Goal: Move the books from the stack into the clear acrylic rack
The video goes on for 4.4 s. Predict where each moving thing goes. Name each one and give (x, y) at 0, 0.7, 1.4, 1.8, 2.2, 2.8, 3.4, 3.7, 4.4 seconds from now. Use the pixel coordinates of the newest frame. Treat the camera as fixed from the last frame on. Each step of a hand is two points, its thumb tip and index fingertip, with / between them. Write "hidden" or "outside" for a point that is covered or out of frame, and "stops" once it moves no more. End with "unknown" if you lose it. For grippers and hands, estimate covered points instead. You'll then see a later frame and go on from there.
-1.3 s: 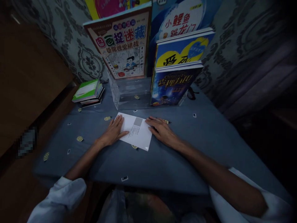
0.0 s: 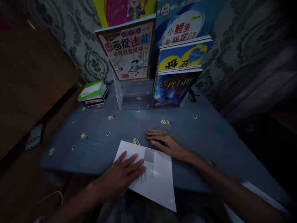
white book with thin crossing lines: (144, 170) (139, 127) (139, 124) (138, 125) stops
left hand: (127, 178)/(145, 168) (136, 113)/(134, 116) (150, 130)/(147, 118) (133, 127)/(130, 116) (133, 126)/(130, 117) (137, 128)/(136, 115) (155, 138)/(161, 122) (157, 149)/(166, 136) (132, 135)/(132, 121)
right hand: (151, 141)/(145, 139) (161, 125)/(157, 119) (157, 133)/(152, 129) (153, 132)/(149, 131) (135, 125)/(130, 118) (148, 121)/(145, 115) (153, 112)/(148, 108) (151, 116)/(147, 112) (149, 123)/(146, 116)

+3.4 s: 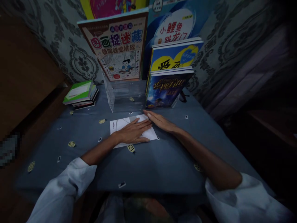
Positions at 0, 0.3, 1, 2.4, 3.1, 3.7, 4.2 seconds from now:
white book with thin crossing lines: (133, 129) (133, 129) (132, 130) (132, 133) (132, 135) (135, 136) (127, 141)
left hand: (150, 142)/(155, 124) (152, 154)/(161, 139) (126, 140)/(125, 125) (120, 143)/(115, 129) (144, 183)/(138, 157) (138, 133)/(140, 123) (126, 129)/(120, 127)
right hand: (147, 114)/(141, 110) (145, 119)/(140, 114) (143, 125)/(139, 118) (145, 146)/(146, 133) (145, 149)/(145, 137) (131, 166)/(128, 164) (152, 143)/(146, 143)

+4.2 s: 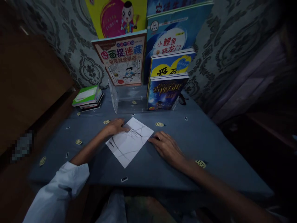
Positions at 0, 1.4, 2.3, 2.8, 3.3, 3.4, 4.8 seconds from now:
white book with thin crossing lines: (129, 139) (117, 44) (121, 65) stops
left hand: (128, 129)/(123, 127) (98, 52)/(103, 50) (106, 70)/(107, 69) (108, 70)/(111, 69) (107, 68)/(110, 70) (108, 69)/(109, 70) (112, 77)/(109, 73)
right hand: (153, 142)/(147, 142) (139, 42)/(133, 46) (138, 62)/(136, 46) unknown

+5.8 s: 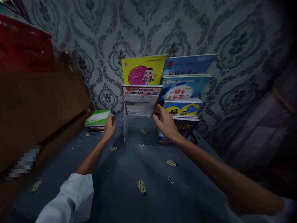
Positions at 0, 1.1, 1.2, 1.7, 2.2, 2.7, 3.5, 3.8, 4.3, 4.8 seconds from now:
green book with white text panel: (98, 118) (98, 118) (98, 118) (98, 118) (98, 118) (98, 118) (98, 118) (98, 117) (98, 119) (98, 127)
left hand: (114, 121)/(115, 118) (101, 125)/(102, 125) (100, 125)/(101, 125) (100, 125)/(101, 125) (103, 124)/(103, 126) (101, 124)/(102, 124) (98, 126)/(101, 120) (97, 127)/(100, 119) (95, 127)/(99, 124) (98, 139)/(100, 137)
right hand: (152, 115)/(153, 103) (148, 164)/(142, 161) stops

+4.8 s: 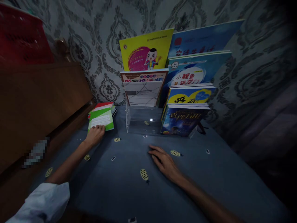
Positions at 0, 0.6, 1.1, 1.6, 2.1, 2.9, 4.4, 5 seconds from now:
green book with white text panel: (101, 120) (115, 149) (126, 154) (134, 154) stops
left hand: (101, 131)/(103, 129) (118, 145)/(116, 143) (111, 147)/(107, 143) (118, 148)/(115, 145) (123, 147)/(122, 138) (143, 152)/(144, 142) (155, 160)/(161, 155) (156, 190)/(164, 177)
right hand: (152, 155)/(146, 153) (152, 156)/(146, 153) (153, 156)/(146, 153) (158, 152)/(152, 146) (156, 153)/(153, 147) (155, 155)/(152, 145) (161, 150)/(153, 143) (156, 154)/(152, 146)

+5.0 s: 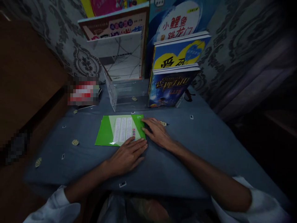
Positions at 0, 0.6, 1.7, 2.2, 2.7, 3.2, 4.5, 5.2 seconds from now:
green book with white text panel: (122, 130) (122, 130) (122, 130) (122, 130) (122, 130) (122, 130) (122, 134) (130, 156)
left hand: (143, 158)/(150, 146) (117, 131)/(120, 124) (99, 147)/(102, 137) (98, 153)/(101, 143) (97, 153)/(101, 143) (97, 153)/(102, 143) (133, 161)/(129, 140) (124, 185)/(131, 162)
right hand: (143, 128)/(140, 121) (141, 129)/(139, 122) (141, 130)/(139, 121) (139, 132)/(135, 126) (97, 141)/(96, 131) (121, 130)/(121, 119) (132, 134)/(133, 122) (151, 187)/(148, 170)

